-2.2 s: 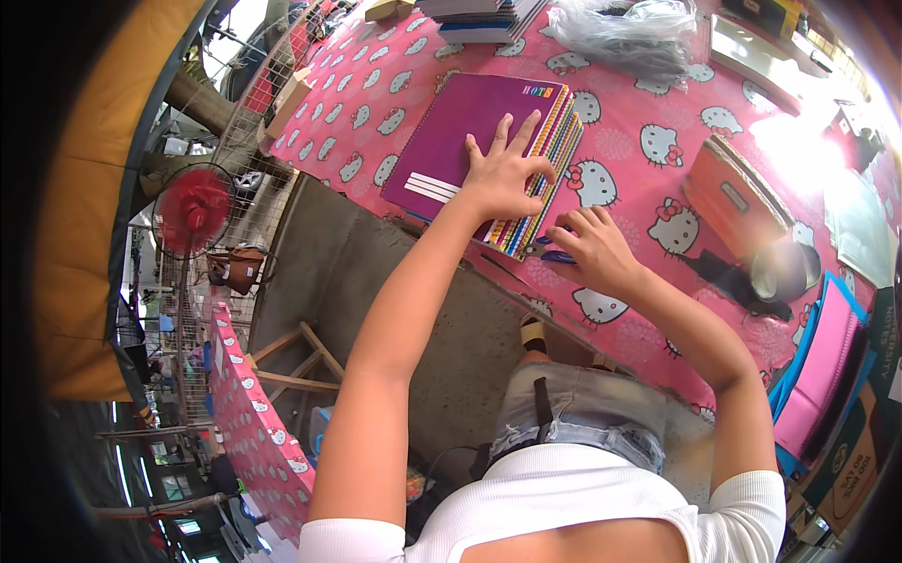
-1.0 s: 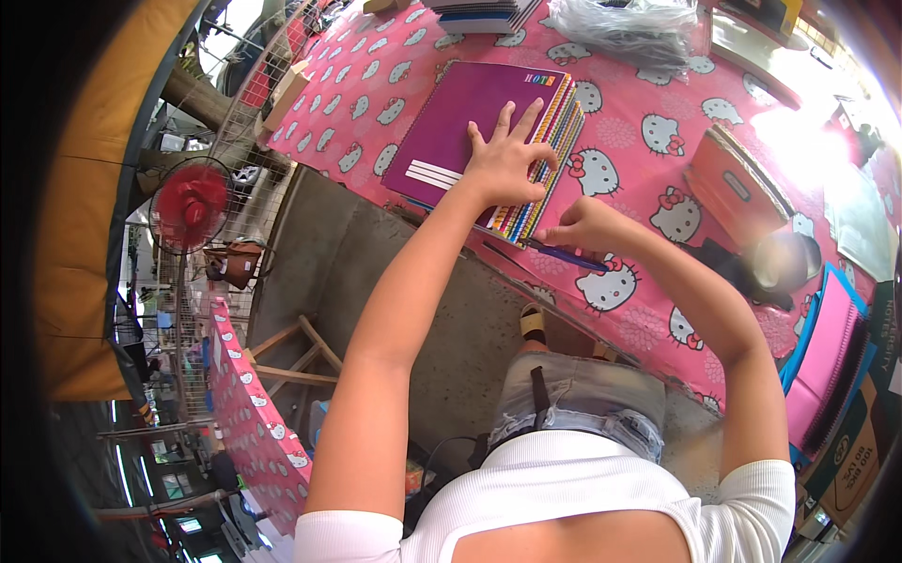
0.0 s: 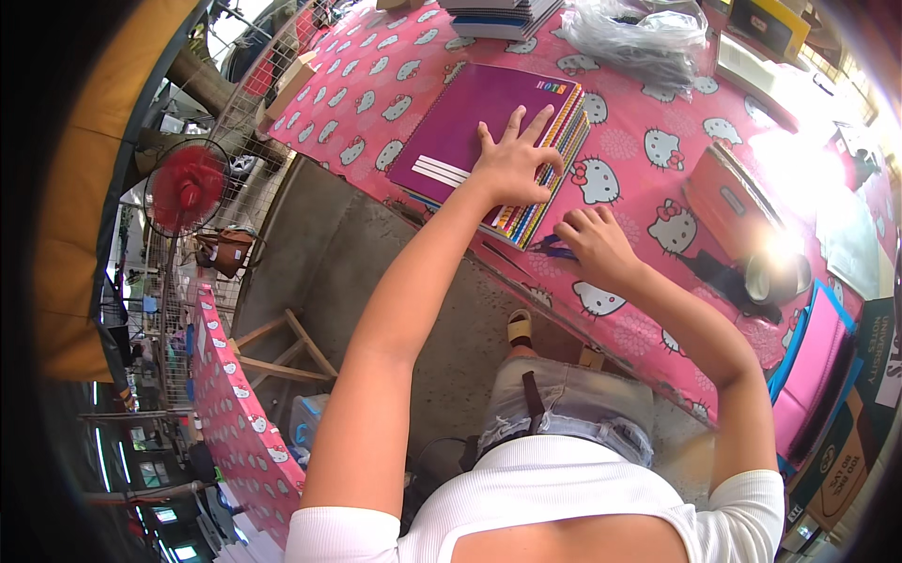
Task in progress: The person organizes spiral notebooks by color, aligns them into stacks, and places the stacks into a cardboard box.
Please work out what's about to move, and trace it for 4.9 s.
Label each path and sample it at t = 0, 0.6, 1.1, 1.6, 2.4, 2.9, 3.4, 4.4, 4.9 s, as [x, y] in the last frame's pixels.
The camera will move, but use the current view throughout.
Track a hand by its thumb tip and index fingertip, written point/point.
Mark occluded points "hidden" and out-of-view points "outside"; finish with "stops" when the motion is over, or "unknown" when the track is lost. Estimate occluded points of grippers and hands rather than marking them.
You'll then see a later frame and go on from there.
blue-handled pliers: [555, 248] [564, 248] [567, 253] [552, 248] [606, 249] stops
stack of purple and blue spiral notebooks: [483, 141] [483, 141] [483, 141] [483, 141] [483, 141] [493, 140] [455, 172] [451, 84] [443, 82]
right hand: [558, 259]/[561, 228] [571, 262]/[573, 232] [557, 248]/[577, 242] [552, 257]/[564, 239] [557, 220]/[548, 225] [542, 180]/[535, 202] [447, 255]/[472, 256] [503, 93]/[555, 63] [477, 124]/[574, 61]

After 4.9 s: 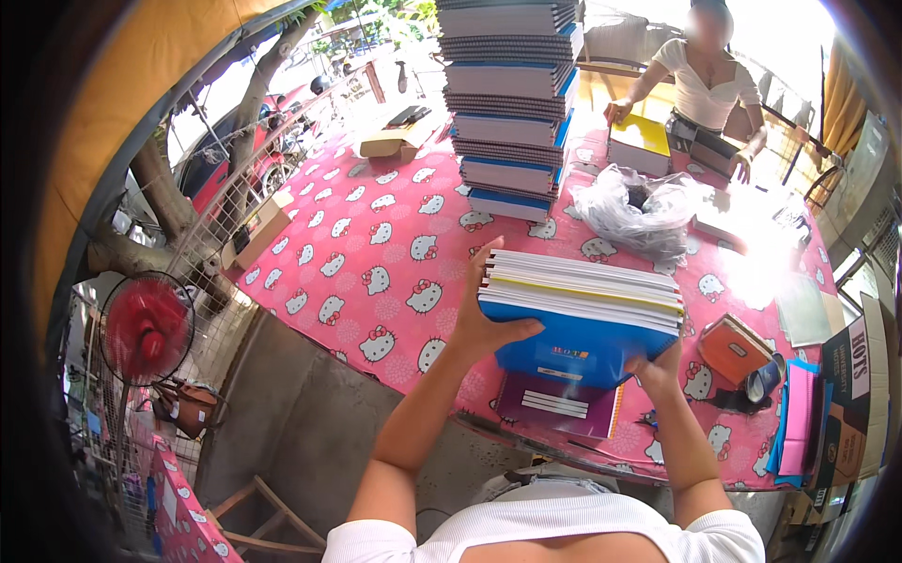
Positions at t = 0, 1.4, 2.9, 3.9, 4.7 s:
stack of purple and blue spiral notebooks: [581, 318] [578, 326] [413, 200] [427, 172] [427, 172]
stack of purple and blue spiral notebooks: [561, 400] [561, 400] [561, 400] [575, 367] [553, 369]
left hand: [541, 328]/[493, 237] [537, 355]/[500, 290] [395, 206]/[397, 206] [434, 219]/[433, 202] [511, 370]/[512, 351]
right hand: [624, 364]/[661, 284] [604, 376]/[617, 334] [423, 204]/[443, 209] [614, 350]/[648, 362] [557, 407]/[554, 418]

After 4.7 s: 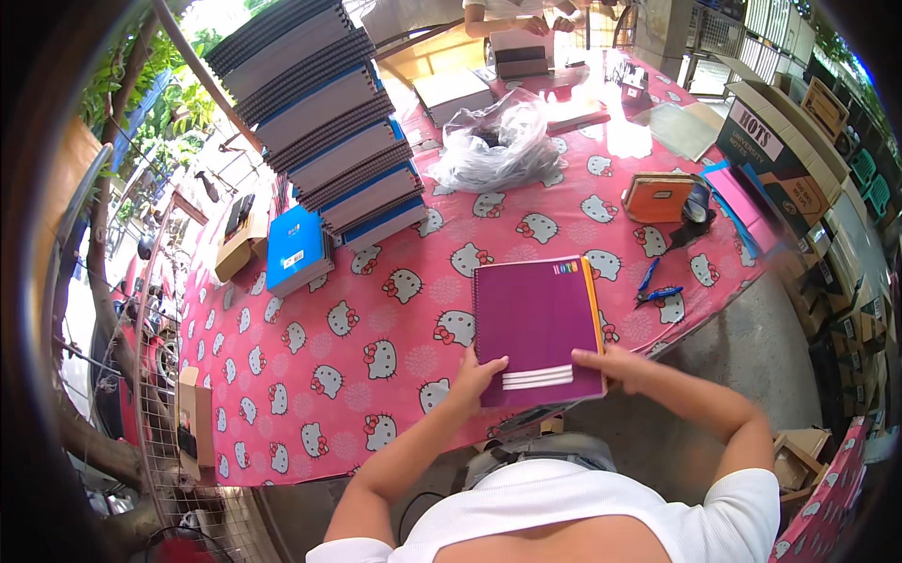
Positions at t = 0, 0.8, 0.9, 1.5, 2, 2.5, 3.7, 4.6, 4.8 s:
stack of purple and blue spiral notebooks: [537, 329] [546, 356] [545, 356] [580, 291] [578, 300] [241, 231] [304, 231] [293, 242] [293, 242]
left hand: [507, 358]/[490, 344] [484, 379]/[479, 348] [477, 376]/[478, 344] [546, 315]/[501, 255] [538, 339]/[490, 281] [187, 324]/[184, 304] [271, 243]/[282, 246] [628, 231]/[611, 214] [653, 206]/[635, 188]
right hand: [574, 353]/[574, 363] [595, 398]/[602, 366] [598, 389]/[607, 351] [611, 309]/[630, 264] [600, 324]/[616, 277] [342, 223]/[349, 197] [313, 283]/[317, 224] [678, 428]/[687, 401] [709, 413]/[713, 394]

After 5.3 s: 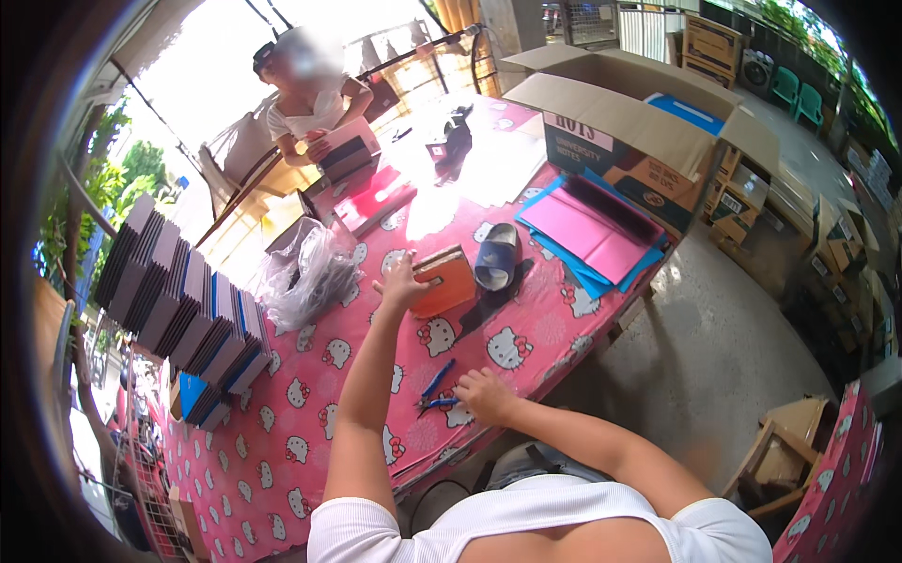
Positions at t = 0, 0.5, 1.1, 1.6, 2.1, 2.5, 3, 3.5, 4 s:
blue-handled pliers: [435, 393] [543, 316] [550, 315] [550, 315] [550, 315] [550, 315] [550, 315] [550, 315] hidden
orange wooden notebook holder: [443, 281] [453, 331] [473, 338] stops
blue slide sandal: [496, 258] [496, 258] [511, 261] [537, 236] [537, 236] [537, 236] [537, 236] [537, 236] hidden
large open cardboard box: [637, 134] [637, 134] [637, 134] [637, 134] [627, 139] [623, 145] [624, 136] [625, 131] [633, 132]
left hand: [432, 282]/[411, 252] [446, 336]/[425, 316] [474, 297]/[451, 279] [629, 79]/[611, 80] [650, 109]/[637, 105] [654, 113]/[641, 107] [653, 113]/[645, 109] [662, 102]/[650, 101] [650, 103]/[635, 100]
right hand: [462, 406]/[461, 390] [544, 308]/[549, 291] [522, 270]/[530, 255] [778, 165]/[777, 152] [726, 166]/[726, 151] [724, 179]/[721, 164] [738, 138]/[735, 130] [742, 131]/[738, 125] [746, 125]/[744, 125]

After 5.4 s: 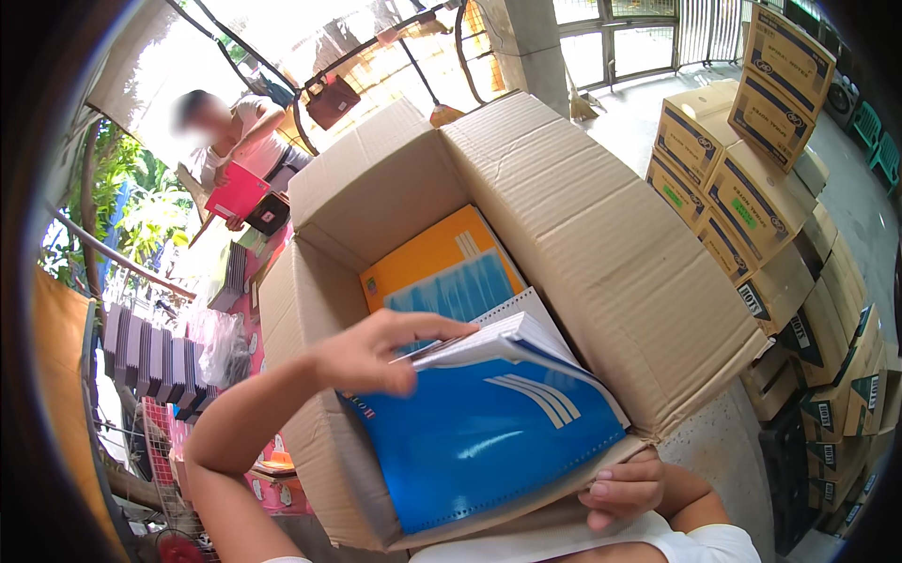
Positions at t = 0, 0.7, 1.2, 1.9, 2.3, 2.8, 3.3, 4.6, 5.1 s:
stack of blue unbound notebooks: [486, 429] [482, 394] [482, 389] [480, 396] [484, 399] [468, 405] [235, 551] [263, 378] [281, 377]
large open cardboard box: [472, 317] [466, 320] [468, 319] [469, 321] [469, 325] [477, 320] [344, 373] stops
left hand: [428, 361]/[470, 325] [488, 300]/[494, 304] [485, 293]/[491, 301] [439, 241]/[491, 305] [504, 346]/[501, 306] [512, 377]/[504, 307] outside/[72, 368] [253, 395]/[266, 396] [263, 391]/[282, 407]
right hand: [576, 517]/[579, 501] [573, 509]/[577, 494] [576, 506]/[580, 489] [574, 500]/[580, 484] [573, 501]/[584, 485] [581, 509]/[588, 492] [553, 533]/[535, 484] [254, 370]/[280, 366] [217, 352]/[214, 330]

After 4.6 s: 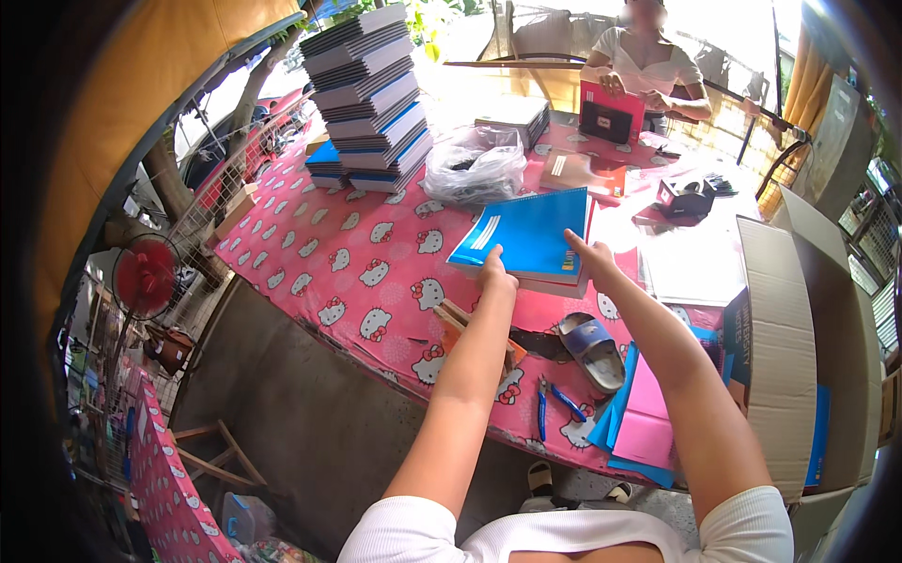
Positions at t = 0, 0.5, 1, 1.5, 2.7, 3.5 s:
stack of blue unbound notebooks: [819, 436] [819, 436] [819, 436] [819, 436] [819, 436] [784, 431]
large open cardboard box: [810, 359] [810, 359] [810, 359] [794, 376] [804, 386] [834, 398]
left hand: [497, 241]/[496, 254] [502, 248]/[489, 278] [532, 254]/[506, 224] [470, 221]/[441, 220] [594, 159]/[580, 153] [802, 411]/[785, 371]
right hand: [564, 232]/[573, 254] [619, 189]/[619, 166] [823, 459]/[846, 426] [824, 486]/[817, 483] [827, 486]/[814, 480] [822, 492]/[825, 476]

